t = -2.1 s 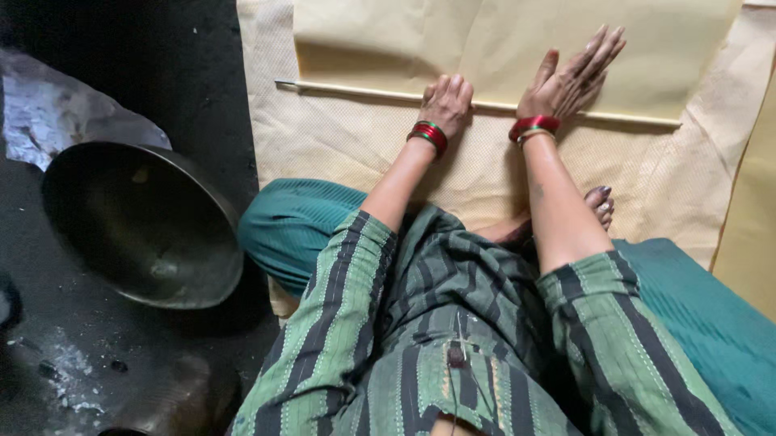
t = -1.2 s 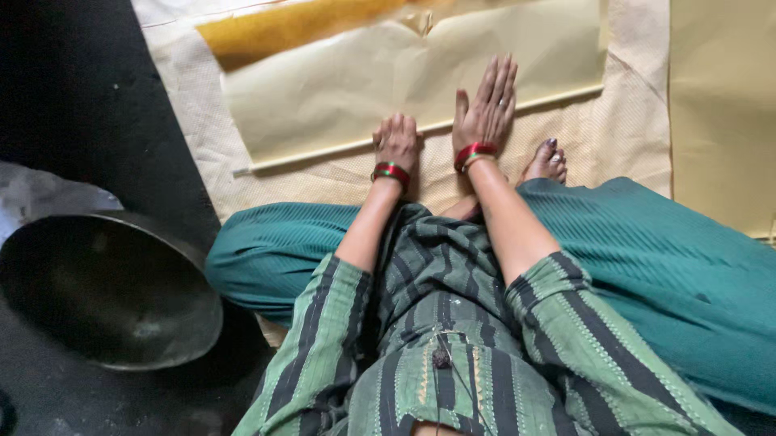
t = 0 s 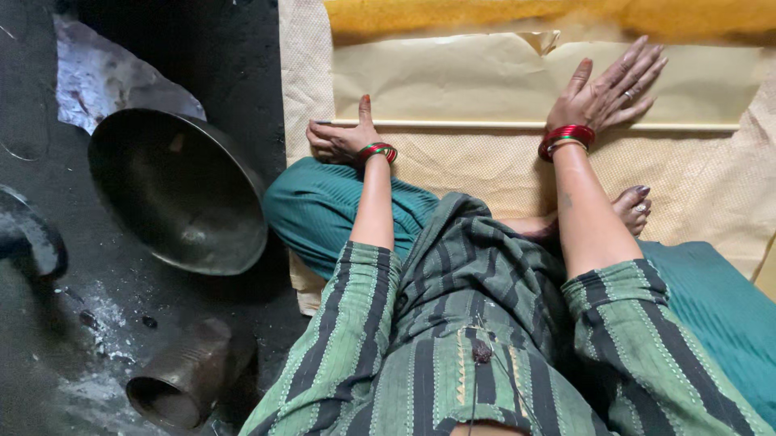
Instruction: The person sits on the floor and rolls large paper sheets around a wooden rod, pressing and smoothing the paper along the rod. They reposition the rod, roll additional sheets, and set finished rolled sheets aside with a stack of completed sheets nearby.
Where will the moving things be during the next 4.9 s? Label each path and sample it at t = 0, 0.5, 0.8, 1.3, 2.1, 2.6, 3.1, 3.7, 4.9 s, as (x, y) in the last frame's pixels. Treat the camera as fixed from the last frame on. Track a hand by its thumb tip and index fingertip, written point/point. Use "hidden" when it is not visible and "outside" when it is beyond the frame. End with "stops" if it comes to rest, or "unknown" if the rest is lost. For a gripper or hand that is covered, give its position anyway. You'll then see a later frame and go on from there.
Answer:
cream-yellow paper sheet rolled around a rod: (527, 102) (528, 111) (511, 112) (517, 93) (528, 52) (499, 110) (503, 107) (484, 102) (530, 59)
left hand: (366, 86)/(302, 116) (359, 89)/(304, 117) (401, 98)/(350, 82) (462, 38)/outside (521, 59)/(516, 42) (497, 110)/(503, 101) (502, 106)/(508, 95) (483, 81)/(482, 87) outside
right hand: (589, 59)/(647, 40) (582, 55)/(641, 41) (572, 58)/(634, 42) (562, 62)/(619, 28) outside (572, 93)/(595, 87) outside outside (588, 5)/outside

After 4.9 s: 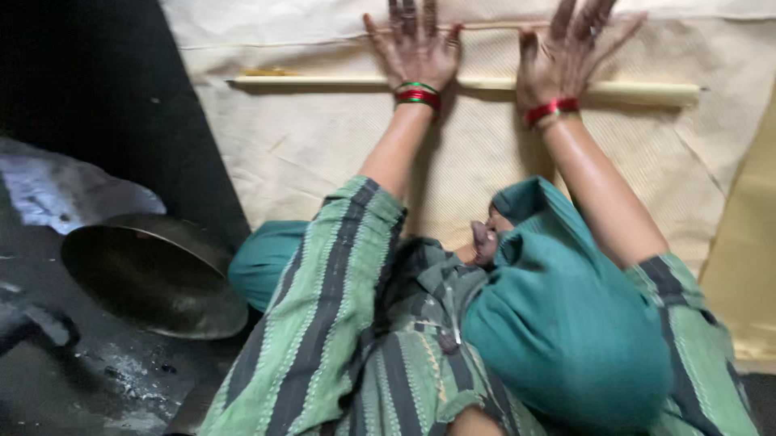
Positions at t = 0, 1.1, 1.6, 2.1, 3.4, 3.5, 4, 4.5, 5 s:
cream-yellow paper sheet rolled around a rod: (467, 85) (426, 152) (436, 122) (475, 142) (493, 148) (492, 132) (484, 88) (472, 52) (442, 157)
left hand: (467, 10)/outside (418, 152)/(406, 142) (431, 118)/(426, 104) (435, 87)/(405, 49) (429, 156)/(417, 141) (416, 128)/(394, 104) (406, 57)/(363, 18) (448, 63)/(435, 38) (419, 153)/(413, 146)
right hand: (516, 24)/outside (566, 116)/(623, 83) (578, 55)/(642, 8) (555, 88)/(617, 50) (515, 117)/(556, 72) (514, 84)/(554, 39) (461, 18)/outside outside (511, 107)/(566, 57)

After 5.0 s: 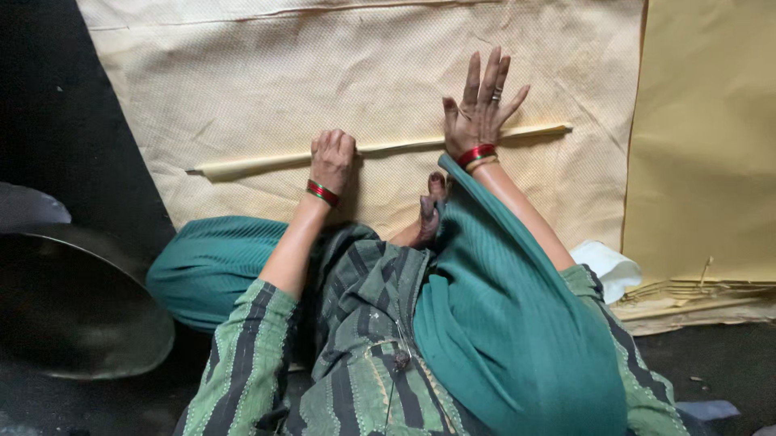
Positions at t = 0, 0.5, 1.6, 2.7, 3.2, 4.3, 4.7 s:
cream-yellow paper sheet rolled around a rod: (382, 148) (381, 140) (364, 127) (391, 107) (372, 87) (391, 87) (391, 86)
left hand: (360, 150)/(354, 142) (347, 145)/(350, 141) (351, 148)/(356, 121) (399, 134)/(397, 90) (426, 111)/(422, 71) (437, 107)/(429, 66) (434, 110)/(428, 68)
right hand: (439, 90)/(480, 40) (447, 148)/(455, 124) (557, 261)/(598, 259) (658, 143)/(657, 104) (272, 102)/(246, 100) (325, 95)/(291, 87) (311, 88)/(277, 79)

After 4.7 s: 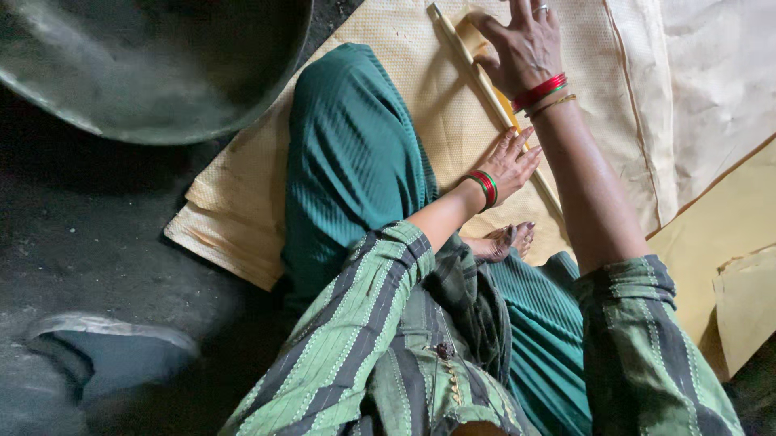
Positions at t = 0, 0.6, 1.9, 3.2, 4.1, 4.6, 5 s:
cream-yellow paper sheet rolled around a rod: (513, 127) (511, 121) (510, 141) (482, 128) (467, 122) (473, 131) (481, 137)
left hand: (523, 174)/(548, 148) (522, 175)/(536, 157) (509, 174)/(529, 152) (477, 163)/(503, 145) (441, 133)/(471, 112) (452, 140)/(479, 121) (456, 151)/(485, 130)
right hand: (482, 63)/(480, 27) (484, 60)/(487, 11) (528, 142)/(511, 126) (527, 172)/(505, 152) (435, 330)/(460, 325) (460, 329)/(473, 330) (522, 186)/(513, 182)

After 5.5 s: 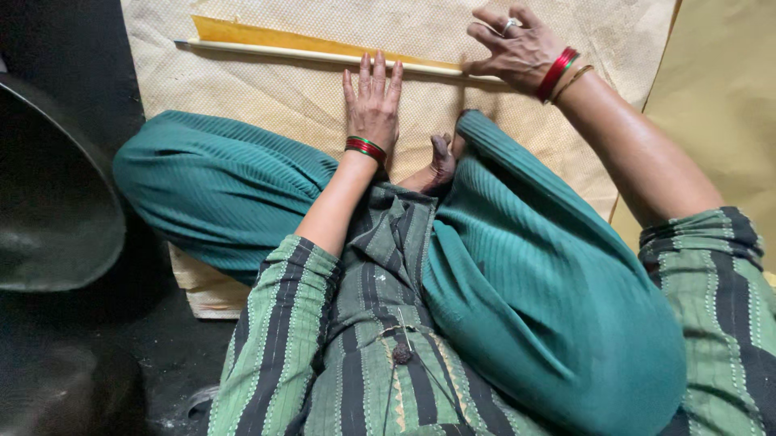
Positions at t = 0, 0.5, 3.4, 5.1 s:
cream-yellow paper sheet rolled around a rod: (370, 61) (374, 62) (380, 75) hidden
left hand: (390, 98)/(400, 54) (386, 99)/(394, 58) (365, 110)/(368, 71) unknown
right hand: (485, 71)/(465, 70) (483, 65)/(459, 65) (547, 93)/(556, 83) unknown

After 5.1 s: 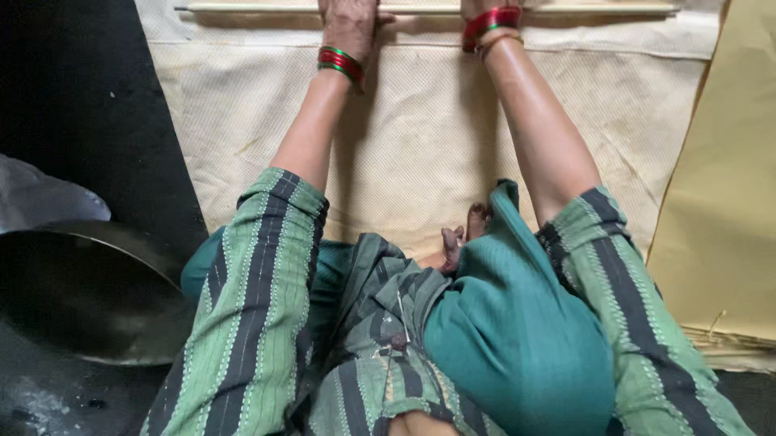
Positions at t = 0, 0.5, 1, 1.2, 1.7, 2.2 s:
cream-yellow paper sheet rolled around a rod: hidden (402, 180) (403, 109) (405, 114) (421, 179) (414, 111)

